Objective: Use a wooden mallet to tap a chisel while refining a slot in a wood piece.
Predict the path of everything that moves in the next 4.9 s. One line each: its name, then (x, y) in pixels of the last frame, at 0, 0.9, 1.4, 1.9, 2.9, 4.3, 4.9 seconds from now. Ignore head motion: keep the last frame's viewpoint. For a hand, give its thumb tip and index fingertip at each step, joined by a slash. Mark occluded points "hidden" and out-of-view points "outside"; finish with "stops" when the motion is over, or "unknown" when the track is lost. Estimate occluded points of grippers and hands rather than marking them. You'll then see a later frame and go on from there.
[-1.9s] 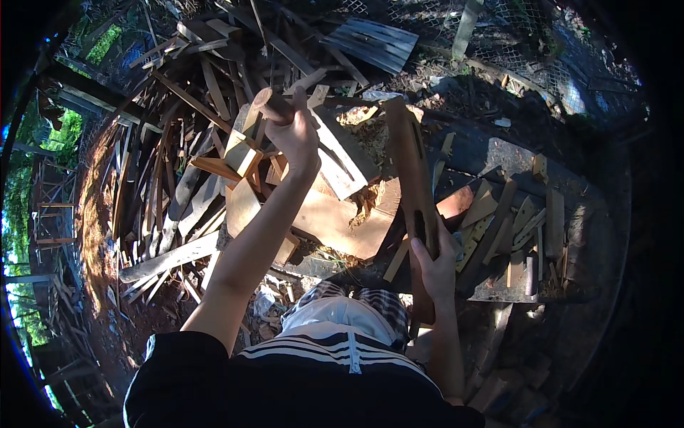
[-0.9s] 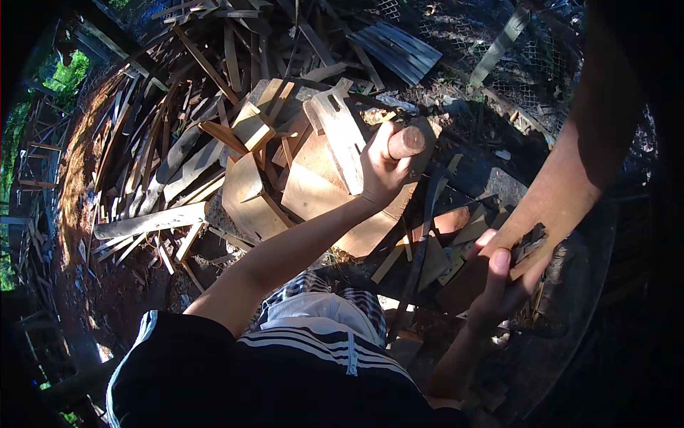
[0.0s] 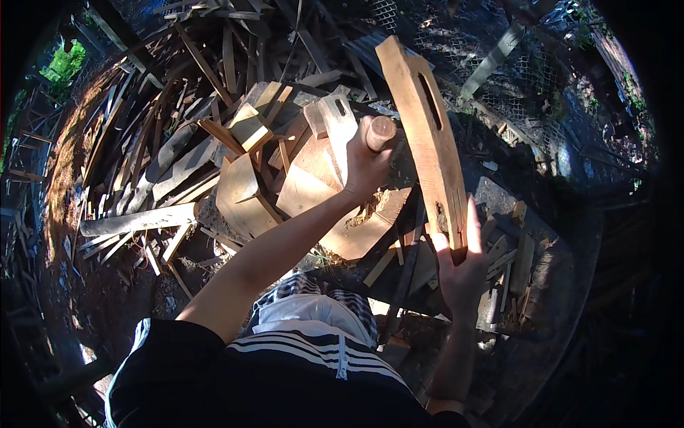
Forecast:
chisel with smooth round handle: (376, 137) (311, 108) (273, 149) (250, 222) (430, 246) (429, 238) (429, 238)
long brown mortised wooden bar: (438, 171) (413, 213) (416, 236) (398, 232) (403, 238) stops
chisel with dark worn handle: hidden hidden hidden hidden hidden (371, 238) (351, 218)
left hand: (394, 142)/(385, 134) (312, 82)/(311, 98) (241, 129)/(256, 138) (224, 194)/(224, 205) (321, 193)/(368, 172) (382, 232)/(391, 238) (370, 220)/(359, 230)
right hand: (439, 241)/(467, 206) (407, 264)/(431, 243) (402, 265)/(425, 253) (388, 252)/(404, 237) (410, 259)/(422, 249) (409, 245)/(417, 216) (382, 214)/(380, 194)

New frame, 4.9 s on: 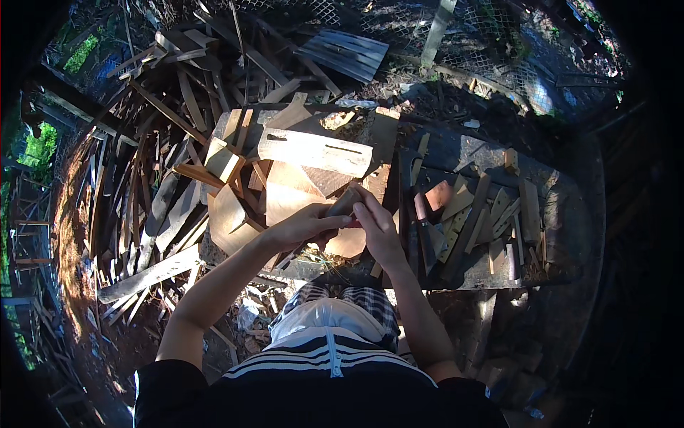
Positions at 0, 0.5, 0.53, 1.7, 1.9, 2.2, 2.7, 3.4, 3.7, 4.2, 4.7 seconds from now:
long brown mortised wooden bar: (404, 219) (404, 219) (404, 219) (404, 219) (404, 219) (404, 219) (404, 219) (394, 219) (405, 215) (453, 132) (378, 140)
pale slotted wood workpiece: (315, 152) (315, 152) (310, 154) (337, 162) stops
chisel with dark worn handle: (331, 217) (280, 187) (279, 187) (269, 127) (278, 127) (276, 118) (280, 119) (285, 117) (296, 113) (328, 126) (302, 113)
left hand: (348, 214)/(342, 226) (243, 156)/(283, 160) (243, 158)/(282, 160) (261, 93)/(271, 115) (276, 96)/(284, 112) (295, 96)/(290, 108) (300, 105)/(293, 115) (312, 113)/(304, 119) (317, 113)/(310, 118) (348, 126)/(337, 119) (324, 115)/(312, 121)
right hand: (360, 204)/(354, 186) (328, 177)/(341, 141) (323, 172)/(333, 135) (405, 241)/(414, 223) (403, 252)/(414, 236) (403, 252)/(418, 235) (414, 244)/(425, 237) (382, 248)/(403, 235) (396, 245)/(410, 232) (402, 197)/(459, 155) (378, 193)/(409, 143)

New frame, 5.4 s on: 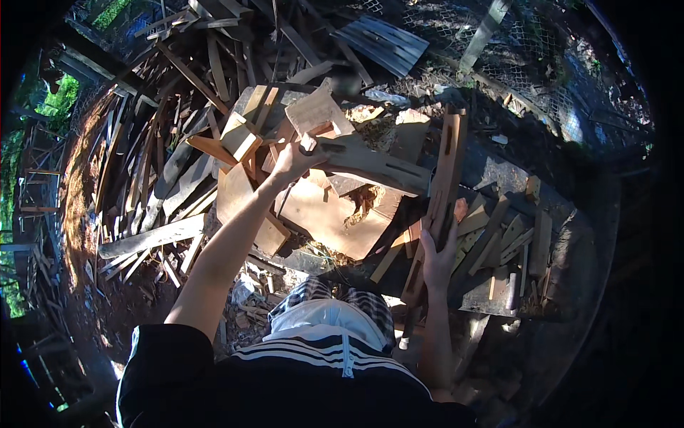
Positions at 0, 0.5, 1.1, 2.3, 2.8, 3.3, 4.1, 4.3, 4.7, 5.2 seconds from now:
long brown mortised wooden bar: (442, 198) (419, 204) (425, 203) (451, 177) (461, 187) (402, 202) (398, 204) (397, 200) (431, 165) (446, 90)
chisel with dark worn handle: (303, 150) (344, 91) (363, 106) (414, 149) (414, 148) (298, 88) (334, 80) (339, 76) (362, 84) (346, 80)
left hand: (322, 158)/(306, 162) (376, 93)/(363, 99) (385, 111)/(383, 107) (432, 158)/(425, 144) (431, 161)/(424, 147) (310, 63)/(312, 77) (355, 67)/(337, 70) (357, 64)/(338, 66) (378, 79)/(361, 76) (367, 73)/(350, 74)
right hand: (423, 232)/(444, 212) (407, 237)/(438, 212) (412, 242)/(436, 221) (438, 229)/(478, 195) (446, 233)/(470, 207) (398, 236)/(424, 208) (394, 238)/(419, 210) (394, 237)/(418, 209) (427, 205)/(453, 170) (434, 114)/(450, 70)

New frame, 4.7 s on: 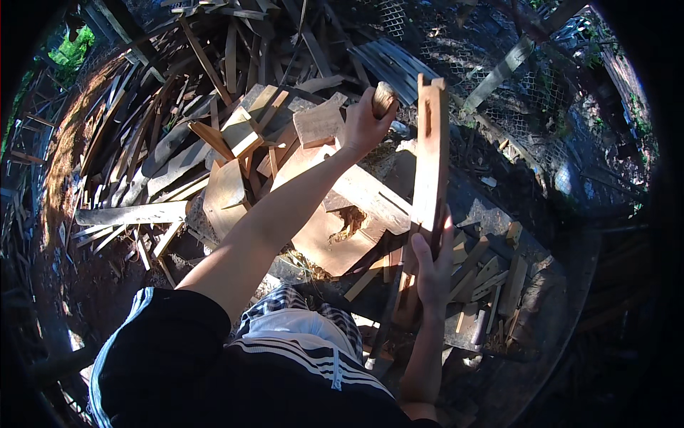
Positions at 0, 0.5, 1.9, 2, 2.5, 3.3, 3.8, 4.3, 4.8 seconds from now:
long brown mortised wooden bar: (429, 198) (459, 133) (394, 201) (393, 197) (371, 148) (370, 169) (378, 170) (405, 205) (398, 204)
pale slotted wood workpiece: (372, 197) (372, 197) (358, 195) (356, 198) (341, 181) (347, 172) stops
chisel with dark worn handle: (378, 107) (365, 100) (288, 134) (288, 140) (302, 110) (310, 196) (283, 168) (313, 137) (307, 136)
left hand: (394, 106)/(379, 100) (386, 98)/(369, 95) (287, 105)/(279, 104) (290, 109)/(281, 107) (322, 100)/(312, 101) (330, 214)/(311, 184) (302, 134)/(299, 140) (325, 104)/(316, 114) (316, 104)/(309, 115)
right hand: (420, 236)/(449, 206) (447, 154)/(468, 115) (377, 233)/(411, 217) (379, 222)/(413, 205) (359, 173)/(393, 154) (353, 185)/(390, 176) (363, 192)/(396, 177) (385, 235)/(418, 216) (378, 242)/(411, 218)

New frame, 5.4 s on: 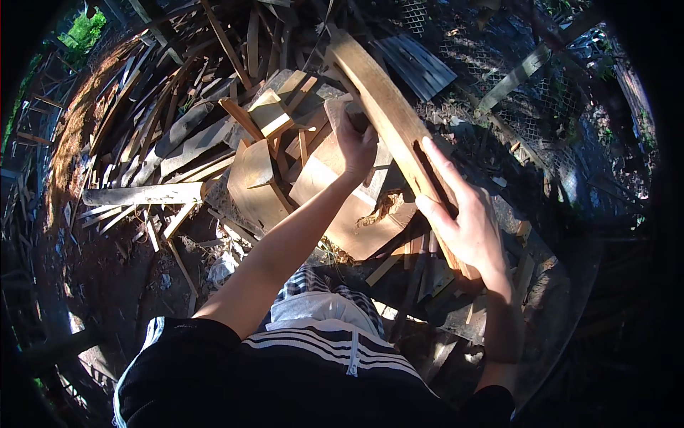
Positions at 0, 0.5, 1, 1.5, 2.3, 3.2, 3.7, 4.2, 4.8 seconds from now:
long brown mortised wooden bar: (411, 144) (416, 129) (419, 137) (399, 192) (397, 188) (395, 188) (394, 188) (395, 190) (404, 192)
chisel with dark worn handle: (358, 123) (370, 121) (367, 119) (371, 102) (313, 120) (336, 196) (353, 217) (356, 219) (370, 219)
left hand: (375, 111)/(361, 105) (382, 117)/(372, 109) (382, 118)/(369, 103) (391, 87)/(382, 87) (305, 87)/(304, 95) (359, 206)/(356, 192) (364, 222)/(369, 214) (363, 222)/(366, 215) (380, 221)/(382, 210)
right hand: (431, 202)/(435, 138) (424, 195)/(432, 126) (429, 186)/(445, 133) (394, 219)/(415, 190) (388, 217)/(411, 190) (386, 215)/(409, 192) (383, 214)/(410, 191) (383, 214)/(410, 192) (392, 217)/(421, 197)

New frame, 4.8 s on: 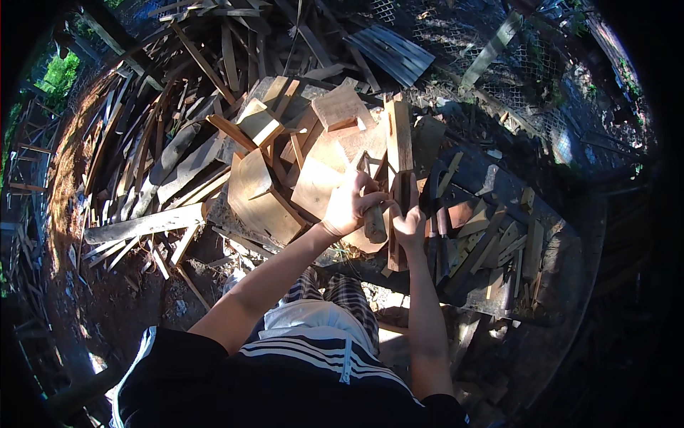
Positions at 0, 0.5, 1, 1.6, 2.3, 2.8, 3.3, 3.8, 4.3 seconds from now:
long brown mortised wooden bar: (401, 177) (410, 203) (467, 230) (407, 190) (394, 181) (393, 180) (440, 98) (427, 111) (419, 156)
chisel with dark worn handle: (372, 209) (375, 167) (386, 177) (305, 168) (324, 112) (339, 96) (365, 98) (374, 100) (338, 91)
left hand: (382, 209)/(382, 198) (394, 175)/(396, 166) (390, 180)/(394, 169) (317, 158)/(305, 152) (317, 80)/(326, 101) (353, 72)/(352, 87) (379, 89)/(368, 86) (394, 99)/(383, 90) (355, 78)/(351, 84)
right hand: (394, 203)/(418, 178) (398, 283)/(439, 258) (396, 290)/(442, 274) (401, 233)/(425, 203) (392, 216)/(410, 184) (393, 214)/(412, 183) (442, 145)/(458, 89) (441, 156)/(453, 94) (418, 175)/(433, 140)

